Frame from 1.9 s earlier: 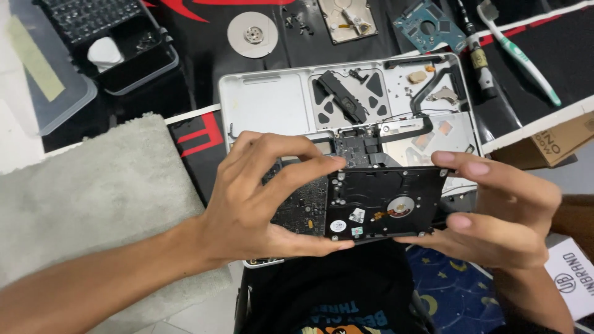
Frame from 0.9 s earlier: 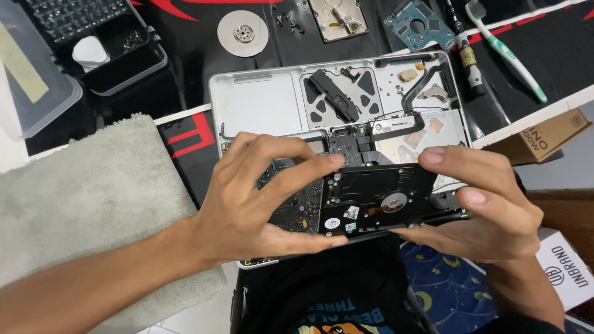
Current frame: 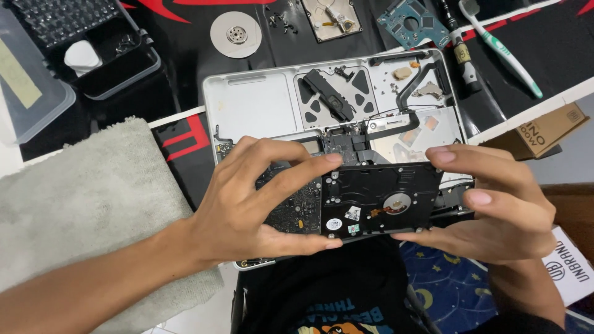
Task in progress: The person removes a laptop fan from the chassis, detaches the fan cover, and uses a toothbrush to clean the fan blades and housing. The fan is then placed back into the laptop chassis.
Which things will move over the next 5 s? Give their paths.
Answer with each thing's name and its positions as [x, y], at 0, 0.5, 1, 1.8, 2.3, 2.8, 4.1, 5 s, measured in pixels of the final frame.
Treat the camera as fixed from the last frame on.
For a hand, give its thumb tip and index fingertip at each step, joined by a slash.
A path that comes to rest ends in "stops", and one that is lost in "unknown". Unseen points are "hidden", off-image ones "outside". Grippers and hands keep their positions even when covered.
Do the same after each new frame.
black hard drive housing with silver hub: [381, 201] [379, 205] [376, 205] [363, 202] [347, 182] [334, 197] [335, 205] [316, 175]
green and white toothbrush: [501, 50] [501, 50] [501, 50] [501, 50] [501, 50] [501, 50] [501, 50] [503, 38]
left hand: [343, 243]/[331, 158] [341, 252]/[330, 158] [341, 258]/[328, 156] [333, 254]/[321, 152] [297, 200]/[283, 191] [301, 184]/[301, 190] [311, 204]/[291, 209] [301, 176]/[290, 171]
right hand: [395, 237]/[470, 192] [391, 242]/[441, 192] [391, 243]/[394, 206] [394, 245]/[384, 193] [401, 174]/[387, 178] [354, 187]/[327, 188] [336, 206]/[342, 161] [514, 52]/[514, 43]

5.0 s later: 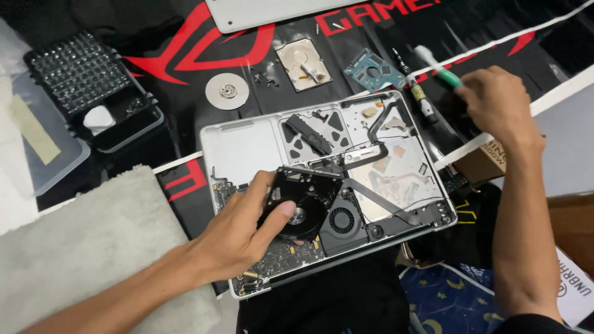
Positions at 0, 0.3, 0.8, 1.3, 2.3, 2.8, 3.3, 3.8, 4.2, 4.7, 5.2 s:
black hard drive housing with silver hub: [303, 204] [302, 205] [299, 211] [300, 214] [300, 220] [301, 216] [304, 217] [304, 211] [297, 203] [292, 194] [292, 200]
green and white toothbrush: [451, 79] [453, 106] [385, 192] [412, 203] [366, 193] [407, 204] [394, 235] [359, 245] [345, 212] [320, 224] [398, 186]
left hand: [290, 206]/[280, 202] [291, 210]/[293, 184] [288, 213]/[298, 191] [289, 216]/[300, 195] [280, 219]/[298, 197] [280, 214]/[300, 192] [281, 215]/[303, 190] [283, 212]/[302, 190] [275, 201]/[298, 183] [265, 194]/[289, 162] [273, 199]/[295, 171]
right hand: [462, 89]/[462, 82] [477, 110]/[453, 112] [447, 204]/[393, 192] [458, 285]/[413, 198] [423, 206]/[372, 195] [461, 310]/[416, 197] [450, 224]/[399, 219] [421, 229]/[369, 228] [404, 210]/[350, 212] [372, 204]/[332, 217] [457, 198]/[404, 188]

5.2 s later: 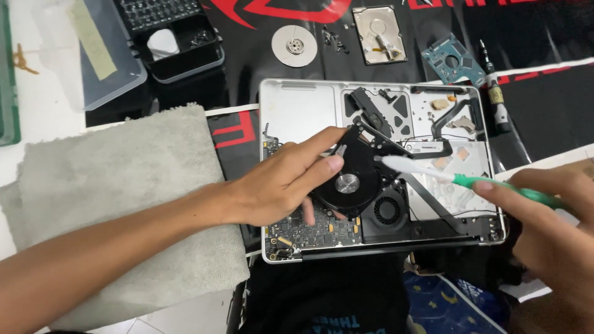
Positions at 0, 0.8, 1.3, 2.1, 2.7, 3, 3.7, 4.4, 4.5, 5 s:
black hard drive housing with silver hub: [356, 169] [362, 178] [359, 184] [361, 184] [359, 183] [358, 184] [363, 193] [343, 170] [349, 174] [358, 186]
green and white toothbrush: [468, 182] [494, 167] [438, 189] [467, 220] [460, 219] [440, 219] [435, 207] [425, 259] [443, 239] [466, 221]
left hand: [342, 162]/[361, 140] [343, 172]/[367, 146] [346, 190]/[363, 163] [350, 190]/[358, 160] [350, 189]/[359, 167] [348, 188]/[362, 162] [356, 198]/[372, 175] [344, 186]/[349, 151] [346, 184]/[351, 150] [352, 191]/[360, 163]
right hand: [528, 210]/[474, 186] [506, 180]/[492, 146] [408, 199]/[413, 173] [527, 311]/[487, 197] [494, 286]/[478, 199] [468, 227]/[446, 199] [408, 237]/[424, 181] [426, 246]/[424, 204] [439, 277]/[439, 193] [494, 233]/[474, 189]

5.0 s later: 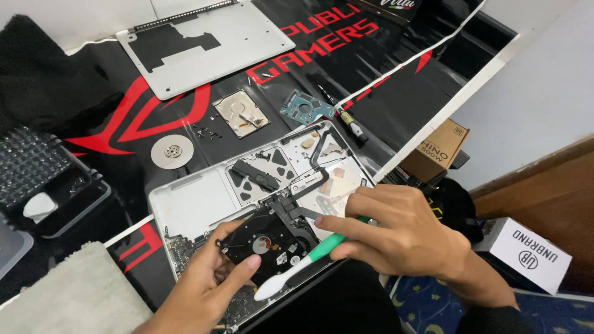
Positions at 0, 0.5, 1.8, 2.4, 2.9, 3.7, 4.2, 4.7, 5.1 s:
green and white toothbrush: [321, 250] [380, 47] [363, 67] stops
left hand: [256, 258]/[261, 227] [256, 258]/[247, 205] [257, 257]/[252, 206] stops
right hand: [336, 253]/[321, 220] [378, 63]/[367, 60] [367, 79]/[364, 80] stops

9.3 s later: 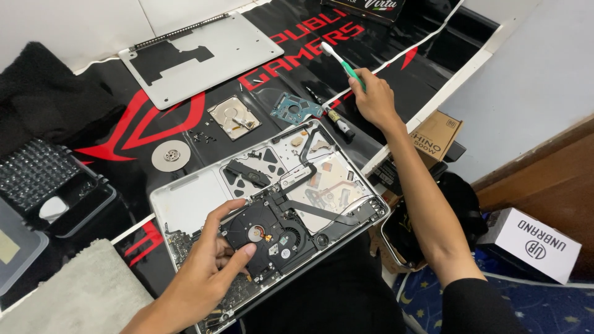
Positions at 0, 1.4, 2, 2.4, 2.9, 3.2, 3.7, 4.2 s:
black hard drive housing with silver hub: [260, 238] [260, 238] [260, 239] [260, 238] [260, 238] [258, 237] [259, 238] [261, 207]
green and white toothbrush: [348, 69] [348, 68] [347, 69] [347, 69] [347, 69] [346, 69] [342, 73] [328, 83]
left hand: [250, 246]/[245, 200] [250, 246]/[246, 199] [250, 245]/[245, 199] [250, 245]/[246, 199] [250, 245]/[245, 199] [249, 246]/[245, 199] [250, 246]/[245, 200] [260, 225]/[247, 206]
right hand: [352, 79]/[351, 81] [352, 79]/[350, 82] [352, 80]/[350, 81] [351, 79]/[350, 79] [351, 79]/[350, 80] [351, 80]/[349, 80] [348, 84]/[348, 79] [334, 105]/[327, 83]

